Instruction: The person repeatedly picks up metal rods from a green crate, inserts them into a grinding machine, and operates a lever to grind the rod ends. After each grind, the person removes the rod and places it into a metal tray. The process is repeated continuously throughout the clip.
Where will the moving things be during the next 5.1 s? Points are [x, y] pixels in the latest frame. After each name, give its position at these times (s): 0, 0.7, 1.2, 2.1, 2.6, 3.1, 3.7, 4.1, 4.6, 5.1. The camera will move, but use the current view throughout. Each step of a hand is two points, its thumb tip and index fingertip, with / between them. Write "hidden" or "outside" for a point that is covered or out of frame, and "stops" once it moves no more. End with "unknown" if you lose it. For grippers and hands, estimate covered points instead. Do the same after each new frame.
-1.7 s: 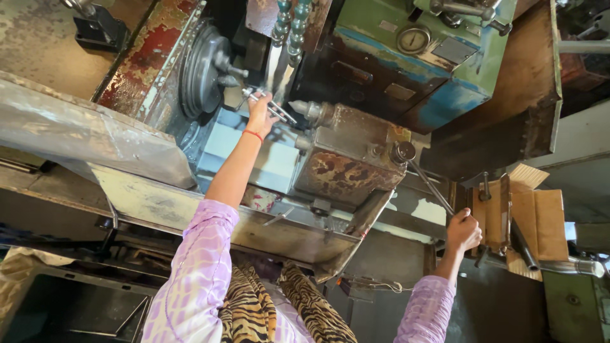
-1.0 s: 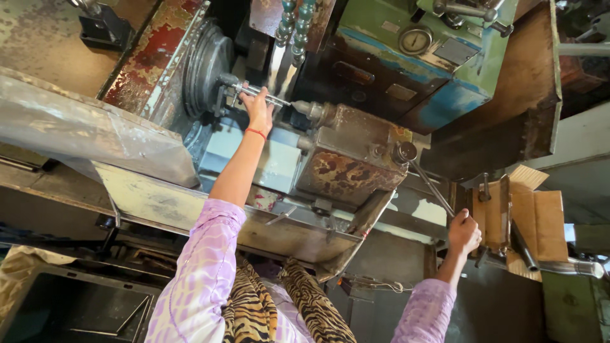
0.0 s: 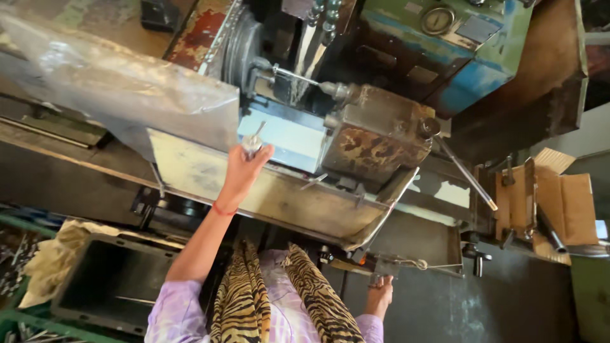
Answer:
steel rod: [251, 149] [160, 246] [139, 271] hidden hidden hidden hidden hidden hidden hidden
ring-shaped metal clamp with screw: [252, 143] [160, 243] [139, 269] [313, 251] [319, 268] [352, 283] [345, 271] [323, 259] [261, 270] [281, 253]
small metal wrench: hidden [187, 243] [164, 253] [330, 266] [342, 276] [378, 287] [372, 275] [349, 268] [288, 282] [309, 268]
left hand: [270, 146]/[259, 160] [177, 226]/[173, 245] [150, 245]/[150, 268] outside [306, 256]/[312, 246] [353, 274]/[356, 281] [308, 278]/[310, 276] outside outside [245, 246]/[248, 240]
right hand: [392, 265]/[378, 270] [194, 234]/[192, 247] [172, 244]/[162, 250] [329, 266]/[329, 261] [342, 277]/[339, 270] [374, 286]/[369, 279] [370, 275]/[365, 268] [345, 264]/[341, 259] [281, 279]/[281, 272] [304, 265]/[302, 257]

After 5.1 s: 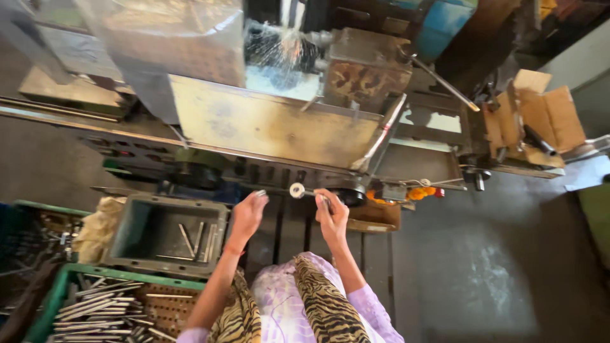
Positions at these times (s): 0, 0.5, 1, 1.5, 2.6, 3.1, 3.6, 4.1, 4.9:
long metal tailstock lever: [445, 84] [445, 84] [445, 84] [445, 84] [445, 84] [445, 84] [445, 84] [439, 100] [438, 102]
steel rod: [260, 194] [367, 188] [403, 194] [401, 184] [366, 193] [327, 179] [301, 83] [290, 60] [288, 57]
ring-shaped metal clamp with screw: [296, 191] [375, 177] [403, 194] [407, 173] [369, 165] [330, 161] [303, 56] [275, 42] [273, 45]
small metal wrench: [323, 200] [391, 189] [400, 201] [401, 190] [386, 186] [349, 185] hidden hidden hidden
left hand: [264, 196]/[265, 193] [366, 189]/[364, 171] [401, 204]/[398, 192] [400, 179]/[393, 176] [371, 175]/[364, 174] [341, 170]/[336, 171] [305, 60]/[302, 65] [280, 47]/[276, 44] [278, 48]/[271, 44]
right hand: [318, 198]/[316, 193] [389, 188]/[384, 183] [405, 187]/[405, 203] [400, 187]/[400, 187] [391, 197]/[395, 197] [356, 187]/[362, 193] [433, 91]/[437, 101] [469, 107]/[466, 124] [468, 117]/[467, 129]

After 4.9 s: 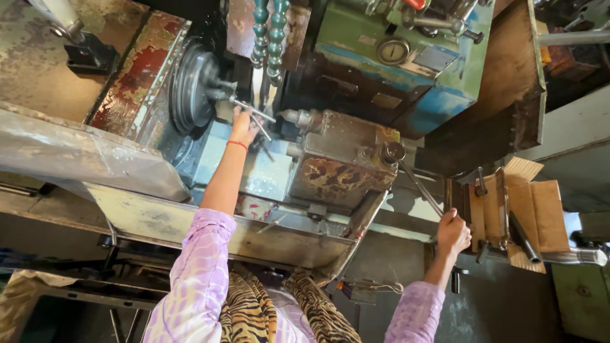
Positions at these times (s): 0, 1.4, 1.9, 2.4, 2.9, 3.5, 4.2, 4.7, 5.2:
steel rod: [254, 110] [253, 113] [251, 110] [253, 117] [223, 189] [237, 276] [233, 268] [142, 332] hidden
steel rod: [259, 127] [258, 109] [258, 106] [257, 105] [257, 105] [257, 105] hidden hidden hidden
ring-shaped metal clamp with screw: [242, 111] [236, 100] [235, 99] [234, 98] [234, 98] [234, 98] hidden hidden hidden
ring-shaped metal clamp with screw: [234, 99] [227, 106] [225, 106] [227, 104] [229, 179] [238, 252] [236, 250] [280, 237] [272, 260]
small metal wrench: hidden hidden hidden hidden hidden [275, 258] [267, 255] [307, 253] [298, 273]
left hand: [253, 100]/[246, 94] [253, 92]/[236, 91] [250, 90]/[234, 89] [246, 93]/[233, 95] [252, 179]/[240, 190] [260, 244]/[252, 259] [254, 238]/[252, 252] [145, 314]/[148, 307] outside
right hand: [453, 204]/[450, 213] [463, 198]/[458, 210] [453, 206]/[453, 216] [441, 240]/[450, 248] [373, 285]/[368, 291] [286, 258]/[277, 265] [258, 257]/[260, 247] [303, 249]/[302, 244] [292, 269]/[292, 263]

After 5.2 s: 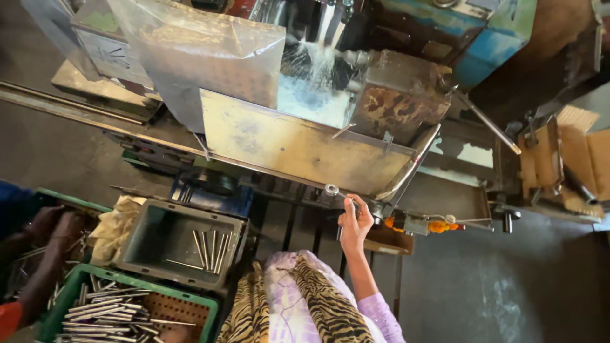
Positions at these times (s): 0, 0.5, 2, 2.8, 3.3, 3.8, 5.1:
steel rod: hidden hidden [349, 193] [330, 211] [349, 205] [334, 215] [262, 225]
ring-shaped metal clamp with screw: [331, 190] [323, 198] [350, 189] [345, 185] [353, 200] [350, 188] [272, 197]
small metal wrench: [354, 205] [344, 212] [374, 198] [367, 201] [377, 216] [370, 209] [337, 213]
left hand: [172, 309]/[170, 311] [163, 272]/[168, 274] [366, 194]/[362, 188] [359, 192]/[355, 190] [369, 207]/[364, 199] [363, 197]/[360, 196] [283, 195]/[279, 195]
right hand: [348, 201]/[348, 197] [338, 209]/[339, 205] [380, 197]/[369, 199] [366, 197]/[371, 198] [382, 221]/[380, 214] [367, 220]/[371, 229] [332, 213]/[345, 218]

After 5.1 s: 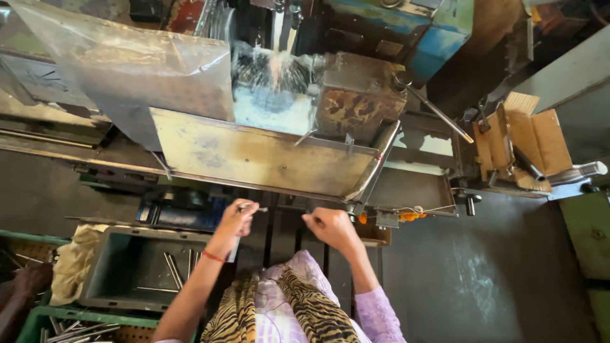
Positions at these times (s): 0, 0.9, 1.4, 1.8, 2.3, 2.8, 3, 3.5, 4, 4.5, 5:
steel rod: hidden [277, 62] [277, 62] [277, 62] [277, 62] [281, 75] [281, 64] [280, 70] [270, 68] [268, 65] [268, 64]
steel rod: [236, 237] [279, 94] [277, 99] [276, 96] [276, 95] [283, 94] [287, 70] [285, 76] [274, 72] stops
ring-shaped metal clamp with screw: [244, 208] [262, 73] [261, 77] [260, 75] [261, 74] [271, 70] [271, 57] [267, 64] [253, 63] stops
left hand: [255, 205]/[251, 205] [277, 58]/[266, 63] [274, 66]/[269, 66] [272, 66]/[263, 61] [270, 65]/[263, 61] [277, 58]/[272, 60] [282, 57]/[272, 54] [282, 63]/[268, 60] [268, 60]/[252, 60] [267, 57]/[251, 57] [264, 53]/[248, 54]
right hand: [305, 218]/[318, 221] [452, 118]/[458, 130] [462, 129]/[463, 148] [464, 131]/[463, 146] [465, 132]/[464, 145] [466, 131]/[465, 145] [468, 132]/[466, 145] [468, 132]/[466, 145] [465, 134]/[465, 147] [463, 141]/[462, 156] [455, 154]/[463, 160]

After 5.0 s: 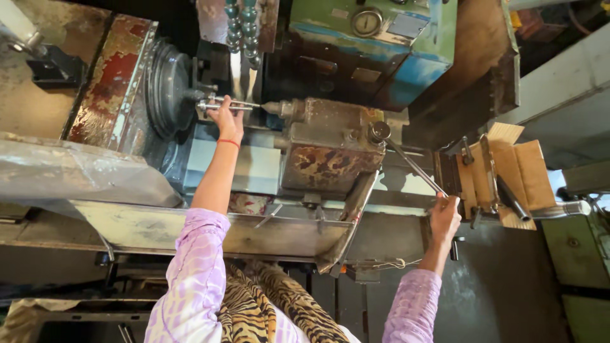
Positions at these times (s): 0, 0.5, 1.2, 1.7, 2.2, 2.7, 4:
steel rod: [230, 107] [230, 107] [233, 120] [246, 231] [240, 260] [230, 287] hidden
ring-shaped metal clamp with screw: [203, 105] [202, 105] [212, 91] [246, 230] [238, 261] [228, 289] [247, 260]
left hand: [227, 87]/[209, 87] [225, 85]/[208, 84] [231, 98]/[232, 100] [259, 234]/[247, 232] [256, 248]/[251, 265] [245, 265]/[239, 282] outside
right hand: [438, 192]/[446, 197] [434, 192]/[445, 191] [375, 263]/[369, 272] [366, 250]/[362, 249] [273, 255]/[266, 265] [264, 257]/[254, 261] [270, 257]/[270, 252]

